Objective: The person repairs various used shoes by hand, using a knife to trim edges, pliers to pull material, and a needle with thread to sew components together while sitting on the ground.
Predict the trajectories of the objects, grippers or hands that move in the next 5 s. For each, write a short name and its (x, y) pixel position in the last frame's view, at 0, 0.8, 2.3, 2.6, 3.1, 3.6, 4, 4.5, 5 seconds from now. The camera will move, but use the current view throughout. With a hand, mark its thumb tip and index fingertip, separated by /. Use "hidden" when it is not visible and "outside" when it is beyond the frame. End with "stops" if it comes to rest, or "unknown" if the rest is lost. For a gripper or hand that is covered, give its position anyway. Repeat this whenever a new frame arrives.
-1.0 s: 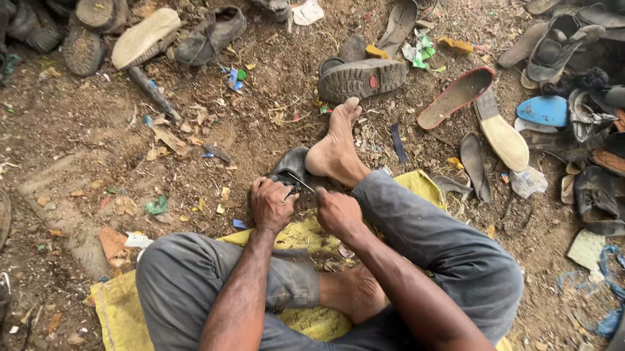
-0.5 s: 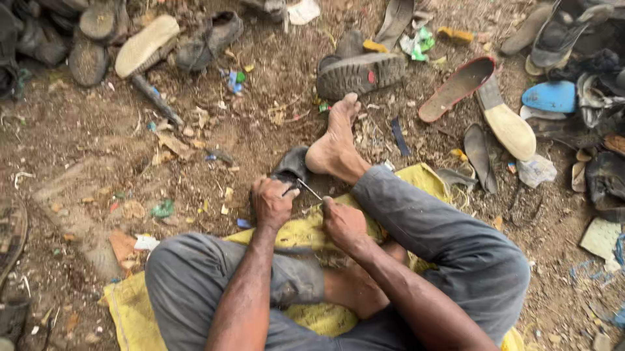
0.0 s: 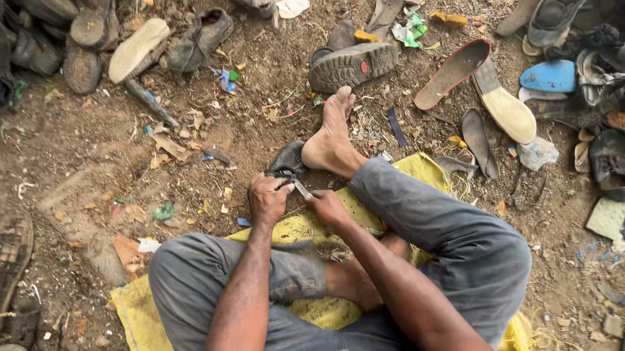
black leather shoe: (285, 166) (286, 163) (312, 177) (316, 172) (324, 177) (324, 175) (332, 173) (310, 197) (292, 193)
knife with teal-banded handle: (306, 193) (293, 195) (328, 225) (329, 213) (335, 209) (326, 221) (336, 213) (340, 201) (323, 209)
left hand: (292, 184)/(287, 181) (290, 181)/(285, 178) (329, 198)/(323, 196) (334, 197)/(328, 196) (335, 184)/(337, 189) (317, 173)/(326, 170) (329, 203)/(335, 191) (339, 196)/(333, 198) (309, 172)/(306, 178)
right hand: (307, 195)/(310, 202) (292, 204)/(297, 208) (327, 231)/(331, 237) (329, 231)/(326, 234) (335, 217)/(334, 224) (326, 225)/(325, 232) (333, 216)/(330, 228) (338, 205)/(340, 210) (325, 217)/(332, 221)

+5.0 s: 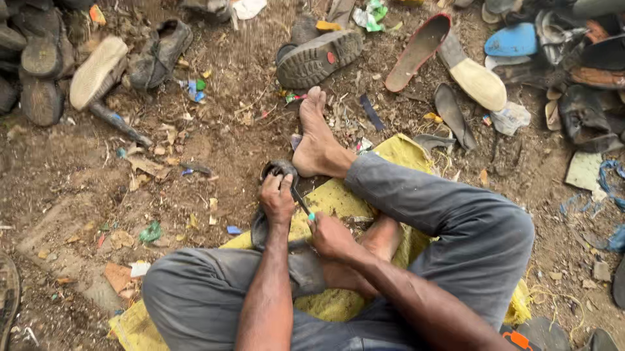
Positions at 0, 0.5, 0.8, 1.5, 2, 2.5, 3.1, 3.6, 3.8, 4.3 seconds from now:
black leather shoe: (272, 200) (273, 197) (271, 195) (268, 202) (264, 211) (258, 214) (251, 207) (263, 201) (262, 192) (263, 196)
knife with teal-banded handle: (307, 211) (299, 206) (307, 224) (304, 209) (291, 224) (311, 220) (321, 88) (354, 186) (326, 208) (298, 210)
left hand: (286, 176)/(284, 183) (279, 171)/(278, 176) (270, 171)/(274, 173) (289, 202)/(277, 202) (273, 200)/(269, 201) (265, 207)/(260, 209) (267, 218)/(259, 220) (285, 203)/(279, 202) (287, 198)/(276, 194) (282, 198)/(267, 187)
right hand: (309, 217)/(317, 221) (299, 213)/(307, 221) (309, 234)/(318, 241) (310, 216)/(314, 222) (290, 226)/(297, 229) (308, 227)/(312, 222) (308, 116)/(315, 114) (363, 204)/(360, 205) (338, 219)/(333, 219) (299, 211)/(301, 209)

